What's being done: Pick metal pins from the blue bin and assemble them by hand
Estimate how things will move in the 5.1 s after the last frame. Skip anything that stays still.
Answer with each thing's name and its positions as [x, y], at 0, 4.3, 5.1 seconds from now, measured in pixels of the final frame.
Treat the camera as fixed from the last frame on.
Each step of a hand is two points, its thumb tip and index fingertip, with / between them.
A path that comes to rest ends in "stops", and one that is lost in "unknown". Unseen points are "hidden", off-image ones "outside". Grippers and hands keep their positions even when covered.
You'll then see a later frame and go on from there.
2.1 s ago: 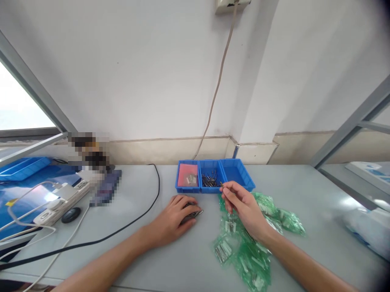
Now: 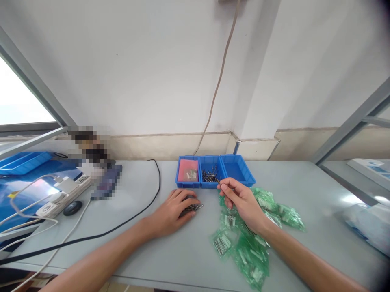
left hand: [194, 212]/[202, 205] [243, 271]/[255, 264] [185, 202]/[189, 197]

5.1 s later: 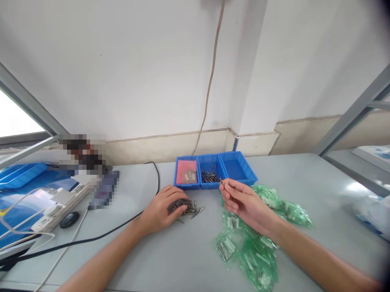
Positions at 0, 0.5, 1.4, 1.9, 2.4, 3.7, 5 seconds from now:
metal pin: [222, 182] [225, 187] [218, 187] [218, 189] [220, 184] [220, 188] [220, 194]
left hand: [184, 206]/[189, 200] [194, 226]/[197, 205] [195, 219]/[197, 206] [194, 218]/[197, 205] [194, 217]/[196, 205] [194, 217]/[197, 205] [195, 220]/[197, 205]
right hand: [224, 184]/[224, 192] [221, 190]/[221, 193] [219, 189]/[220, 192] [220, 189]/[219, 195] [222, 187]/[222, 191] [222, 189]/[223, 198] [217, 195]/[212, 196]

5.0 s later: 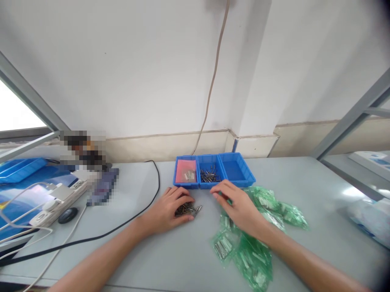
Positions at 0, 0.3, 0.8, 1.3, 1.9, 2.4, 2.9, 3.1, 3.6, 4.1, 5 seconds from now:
metal pin: hidden hidden [193, 215] [192, 217] [201, 209] [207, 204] [208, 196] [208, 195] [216, 187] [221, 177] [215, 184]
left hand: [193, 218]/[196, 204] [194, 217]/[195, 204] [191, 210]/[196, 203] stops
right hand: [216, 194]/[210, 195] [207, 220]/[195, 215] [206, 221]/[195, 217] [207, 224]/[191, 218] [209, 214]/[202, 218] [212, 203]/[211, 205] [216, 197]/[211, 200] [215, 197]/[212, 203] [218, 189]/[217, 191] [224, 181]/[220, 185] [219, 187]/[219, 188]

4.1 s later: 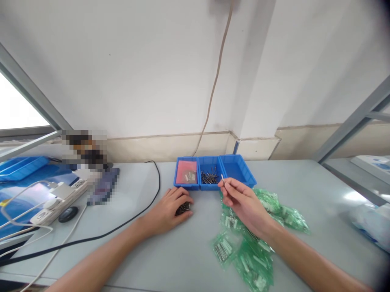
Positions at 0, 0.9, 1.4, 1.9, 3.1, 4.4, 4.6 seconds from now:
metal pin: [222, 178] [216, 186] [222, 179] [219, 179] [196, 210] stops
small green bag of pins: [222, 248] [222, 248] [222, 248] [222, 248] [222, 248] [222, 241] [221, 229]
right hand: [225, 183]/[221, 187] [220, 188]/[220, 189] [223, 184]/[220, 189] [222, 184]/[221, 185] [207, 221]/[198, 219] [207, 234]/[215, 228] [208, 220]/[216, 220]

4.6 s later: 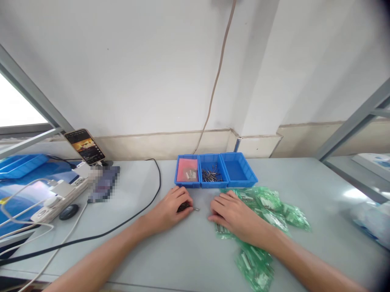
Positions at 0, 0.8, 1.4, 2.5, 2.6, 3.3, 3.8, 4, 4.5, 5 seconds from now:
metal pin: hidden hidden hidden hidden hidden hidden hidden hidden [219, 198] [223, 190]
right hand: [209, 217]/[217, 218] [214, 213]/[219, 218] [213, 222]/[222, 216] [225, 202]/[225, 208] [226, 205]/[227, 210] [234, 219]/[239, 223] [224, 207]/[230, 213] [221, 199]/[219, 203] [221, 194]/[215, 196] [219, 189]/[215, 195]

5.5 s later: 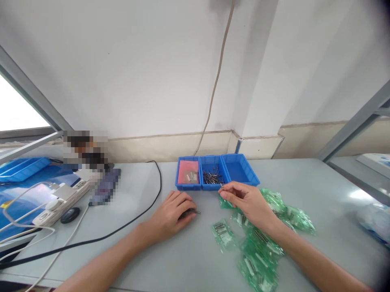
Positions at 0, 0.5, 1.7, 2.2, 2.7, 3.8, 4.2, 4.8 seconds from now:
metal pin: [222, 188] [223, 185] [218, 192] [227, 179] [219, 194] [223, 185] [219, 186] [224, 182]
left hand: [194, 213]/[197, 212] [196, 220]/[199, 216] [195, 219]/[195, 212] [196, 232]/[197, 212] [193, 215]/[192, 212] stops
right hand: [220, 191]/[220, 194] [221, 189]/[226, 193] [221, 193]/[221, 197] [229, 184]/[228, 189] [222, 195]/[222, 197] [224, 187]/[223, 187] [222, 188]/[220, 190] [227, 186]/[224, 191]

